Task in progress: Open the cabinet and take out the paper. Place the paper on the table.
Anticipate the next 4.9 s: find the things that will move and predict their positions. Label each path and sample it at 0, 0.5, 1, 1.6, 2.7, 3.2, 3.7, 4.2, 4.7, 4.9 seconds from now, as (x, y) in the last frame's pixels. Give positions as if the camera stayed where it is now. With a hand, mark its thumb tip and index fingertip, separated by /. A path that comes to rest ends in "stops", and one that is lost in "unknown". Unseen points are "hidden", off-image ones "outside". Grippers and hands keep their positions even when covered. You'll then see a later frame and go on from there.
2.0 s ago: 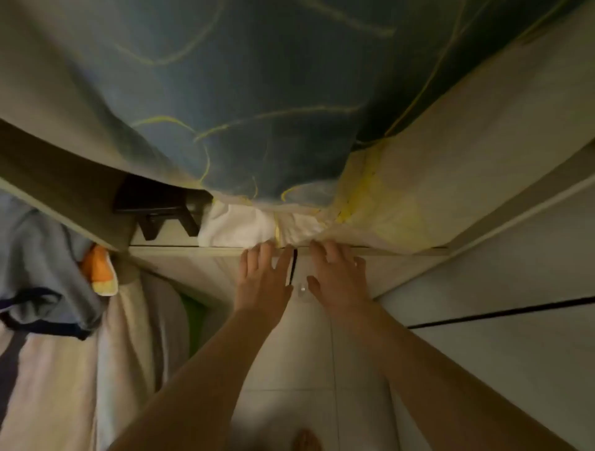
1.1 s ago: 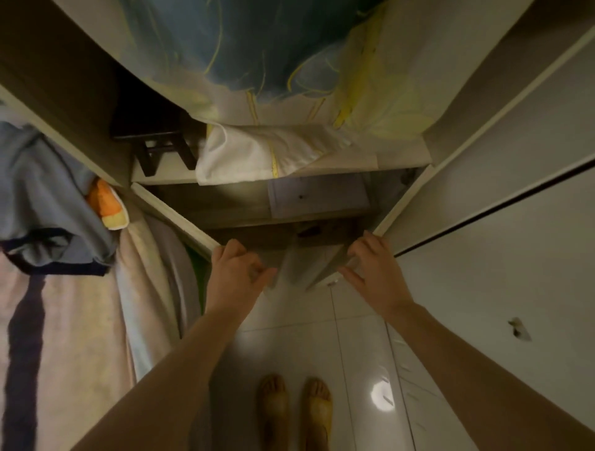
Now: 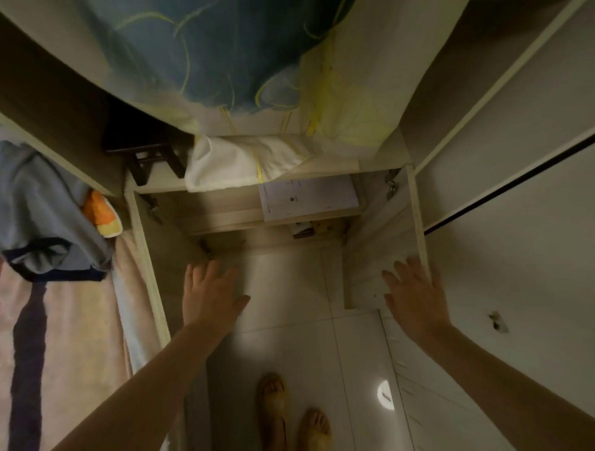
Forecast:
stapled white printed paper: (309, 196) (309, 196) (305, 193) (299, 206) (313, 233) (308, 244) (315, 289) hidden hidden hidden
left hand: (249, 289)/(239, 259) (280, 236)/(272, 214) (285, 226)/(281, 202) (276, 231)/(261, 216) (289, 240)/(285, 217) (283, 250)/(277, 225) (262, 306)/(250, 245) outside unknown
right hand: (394, 305)/(393, 284) (326, 234)/(331, 212) (314, 221)/(319, 201) (312, 233)/(330, 221) (333, 252)/(345, 227) (327, 260)/(340, 234) (351, 316)/(379, 267) outside unknown

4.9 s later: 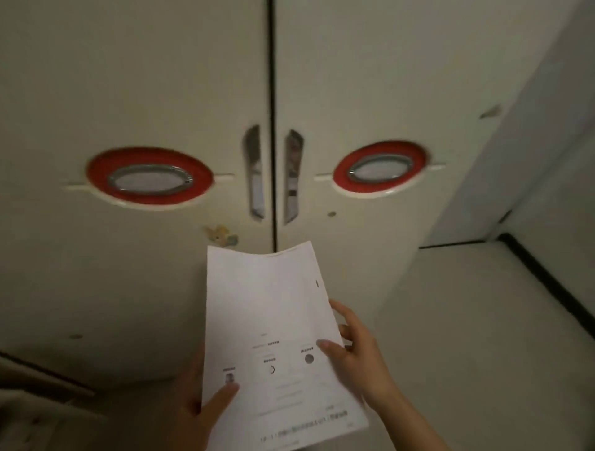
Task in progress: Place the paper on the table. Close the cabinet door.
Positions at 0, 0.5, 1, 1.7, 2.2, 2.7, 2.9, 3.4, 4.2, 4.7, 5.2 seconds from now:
stapled white printed paper: (271, 344) outside outside outside outside outside outside outside hidden hidden hidden
left hand: (244, 381)/(230, 333) (539, 314)/(547, 270) outside outside outside outside outside outside (435, 347)/(403, 334) outside outside
right hand: (323, 345)/(325, 303) outside outside outside outside outside outside outside (446, 311)/(418, 288) (209, 395)/(176, 385) outside

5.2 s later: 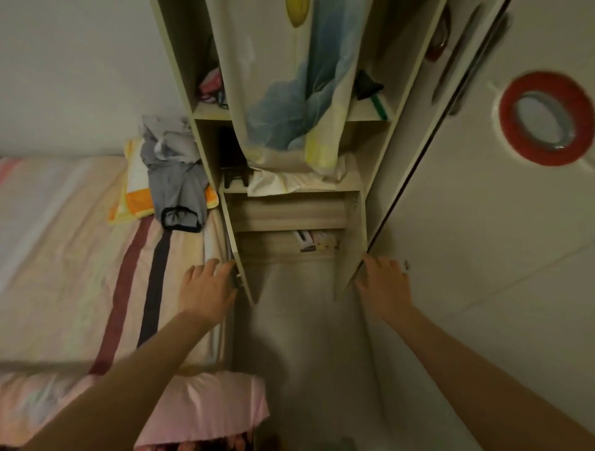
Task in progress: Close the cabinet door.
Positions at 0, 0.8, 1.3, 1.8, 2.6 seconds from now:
light wooden cabinet door: (238, 253) (232, 251) (238, 244) (242, 237) (246, 228)
light wooden cabinet door: (351, 249) (354, 246) (343, 244) (336, 233) (335, 222)
left hand: (238, 284)/(235, 255) (244, 242)/(242, 221) (258, 239)/(250, 213) (266, 225)/(260, 205) (265, 209)/(267, 185)
right hand: (359, 276)/(365, 256) (348, 242)/(362, 221) (327, 242)/(342, 219) (305, 219)/(327, 206) (305, 204)/(314, 187)

